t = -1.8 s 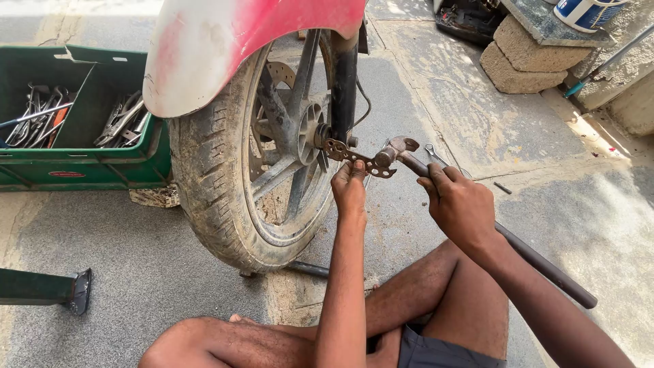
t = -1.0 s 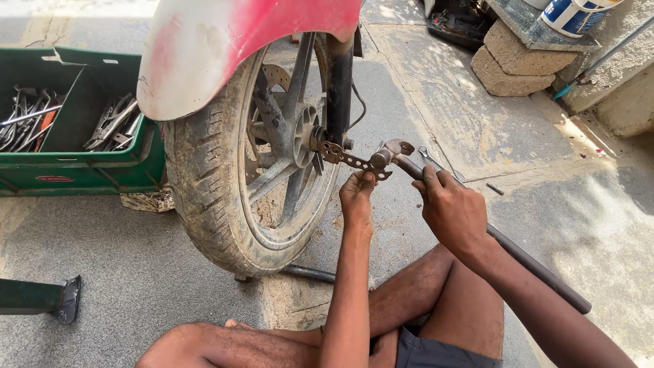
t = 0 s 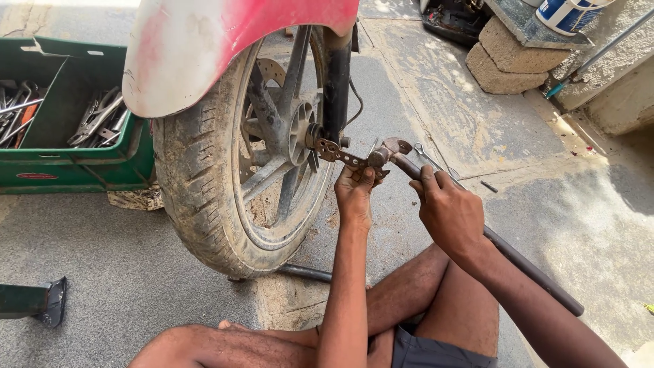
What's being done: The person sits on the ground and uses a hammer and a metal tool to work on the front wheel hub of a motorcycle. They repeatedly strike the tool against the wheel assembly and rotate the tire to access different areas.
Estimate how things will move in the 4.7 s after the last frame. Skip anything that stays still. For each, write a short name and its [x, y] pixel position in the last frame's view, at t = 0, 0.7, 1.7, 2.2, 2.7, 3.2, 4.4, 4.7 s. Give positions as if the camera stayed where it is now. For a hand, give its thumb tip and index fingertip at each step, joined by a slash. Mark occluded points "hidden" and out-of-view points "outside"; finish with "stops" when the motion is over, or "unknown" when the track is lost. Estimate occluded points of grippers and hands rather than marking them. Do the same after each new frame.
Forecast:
claw hammer with long metal handle: [468, 219] [467, 219] [463, 216] [463, 215] [464, 216] [461, 216] [488, 208] [474, 184]
right hand: [414, 184]/[428, 167] [414, 184]/[428, 167] [413, 183]/[426, 167] [412, 183]/[425, 167] [412, 183]/[426, 170] [410, 183]/[424, 169] [423, 179]/[427, 165] [451, 151]/[455, 139]

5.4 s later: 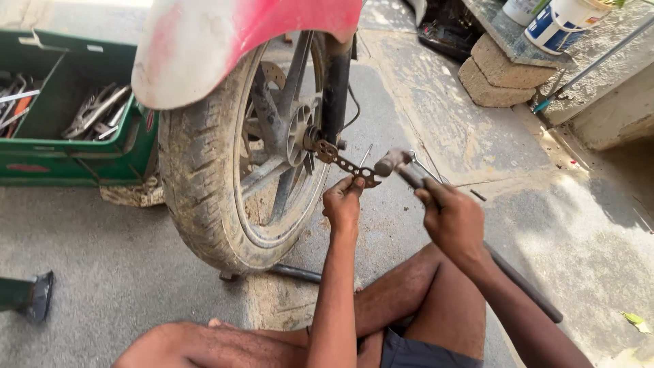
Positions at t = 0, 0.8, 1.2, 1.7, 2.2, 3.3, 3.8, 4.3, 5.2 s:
claw hammer with long metal handle: [462, 227] [455, 206] [492, 199] [479, 198] [464, 214] [453, 248] [415, 216] [400, 239] [399, 238]
left hand: [362, 180]/[355, 174] [361, 182]/[356, 177] [361, 184]/[354, 180] [360, 184]/[353, 179] [357, 185]/[355, 181] [351, 187]/[349, 182] [346, 190]/[348, 186] [352, 189]/[352, 184] [353, 188]/[354, 182]
right hand: [419, 189]/[422, 176] [442, 179]/[443, 165] [476, 158]/[476, 152] [457, 162]/[457, 151] [415, 183]/[420, 167] [407, 213]/[413, 209] [369, 219]/[372, 211] [369, 238]/[366, 234] [361, 167]/[359, 166]

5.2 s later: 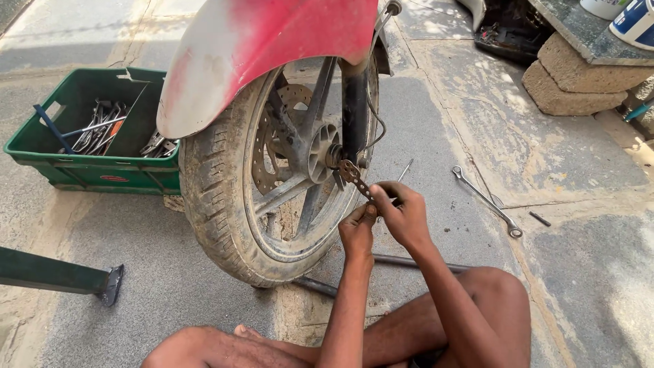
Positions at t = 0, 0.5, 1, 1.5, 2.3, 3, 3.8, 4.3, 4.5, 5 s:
rusty flat multi-hole wrench: [365, 189] [362, 185] [359, 183] [354, 175] [357, 177] [358, 177] [354, 163] stops
left hand: [373, 207]/[375, 201] [276, 221]/[240, 223] [253, 214]/[187, 201] [255, 224]/[191, 213] [255, 227]/[193, 215] stops
right hand: [374, 188]/[375, 186] [351, 185]/[364, 194] [344, 183]/[355, 201] [338, 171]/[351, 184] [341, 174]/[355, 192] [346, 181]/[362, 196] [353, 162]/[364, 167] [349, 168]/[364, 161] [345, 172]/[360, 163] [356, 170]/[364, 162]

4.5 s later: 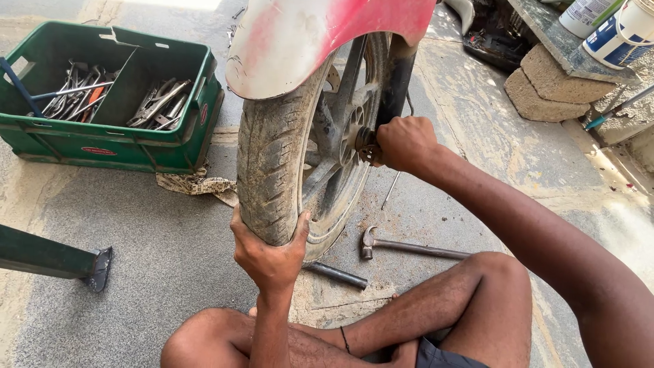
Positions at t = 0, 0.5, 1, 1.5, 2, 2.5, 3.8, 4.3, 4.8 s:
right hand: [379, 162]/[394, 153] [390, 161]/[398, 153] [384, 156]/[403, 148] [388, 164]/[404, 149] [387, 167]/[407, 161] [398, 156]/[410, 160] [385, 161]/[413, 163] [392, 158]/[416, 162] [393, 160]/[414, 162]

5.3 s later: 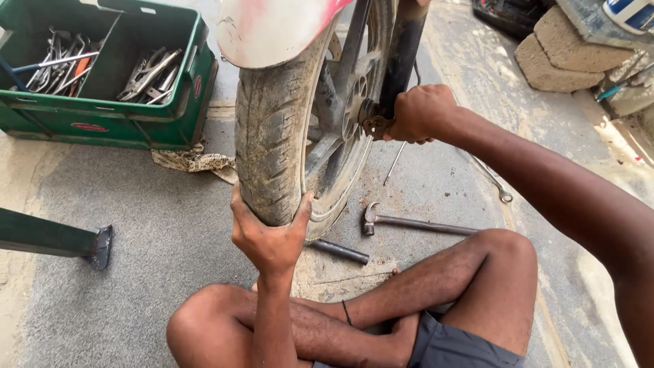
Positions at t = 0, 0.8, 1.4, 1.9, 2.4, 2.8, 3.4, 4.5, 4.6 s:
rusty flat multi-hole wrench: [393, 125] [395, 124] [402, 127] [401, 122] [402, 124] [401, 123] [404, 125] [412, 121] [410, 122]
left hand: [309, 197]/[240, 178] [384, 186]/[372, 166] [375, 129]/[369, 102] [365, 125]/[373, 96] [367, 133]/[376, 98] [365, 133]/[374, 99] [361, 133]/[377, 99] [398, 141]/[400, 111] [398, 139]/[402, 110]
right hand: [387, 141]/[415, 140] [390, 139]/[414, 131] [386, 140]/[414, 127] [409, 119]/[429, 125] [409, 114]/[421, 121] [410, 118]/[421, 127] [413, 113]/[424, 125] [416, 114]/[424, 124] [417, 126]/[430, 133]

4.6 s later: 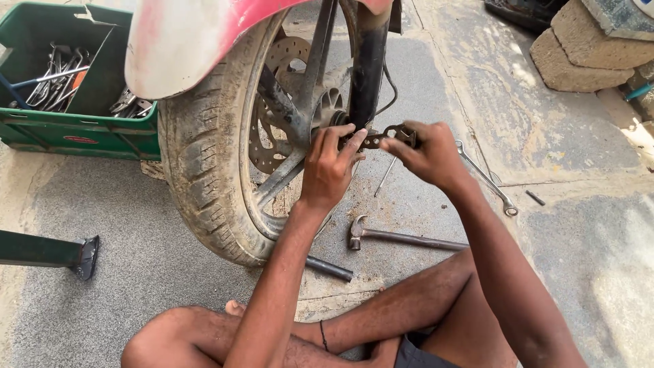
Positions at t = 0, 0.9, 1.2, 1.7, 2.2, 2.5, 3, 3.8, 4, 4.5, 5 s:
claw hammer with long metal handle: [425, 242] [422, 241] [423, 242] [422, 241] [423, 242] [426, 240] [444, 217] [553, 130] [542, 122] [564, 116] [538, 153]
rusty flat multi-hole wrench: [376, 140] [372, 142] [371, 143] [370, 143] [370, 143] [370, 141] [370, 140] [369, 143] [367, 145] stops
left hand: [365, 156]/[365, 128] [357, 156]/[357, 132] [356, 158]/[356, 131] [356, 157]/[355, 134] [355, 158]/[353, 134] [357, 158]/[352, 137] [352, 157]/[353, 133] [346, 151]/[345, 133] [348, 156]/[344, 136] [337, 150]/[344, 137] [344, 156]/[342, 137]
right hand: [382, 145]/[398, 151] [402, 233]/[401, 231] [402, 234]/[401, 234] [393, 238]/[396, 233] [395, 239]/[395, 234] [390, 242]/[393, 227] [390, 222]/[405, 221] [456, 139]/[482, 138] [449, 121]/[471, 113] [480, 90]/[504, 79] [461, 121]/[470, 118]

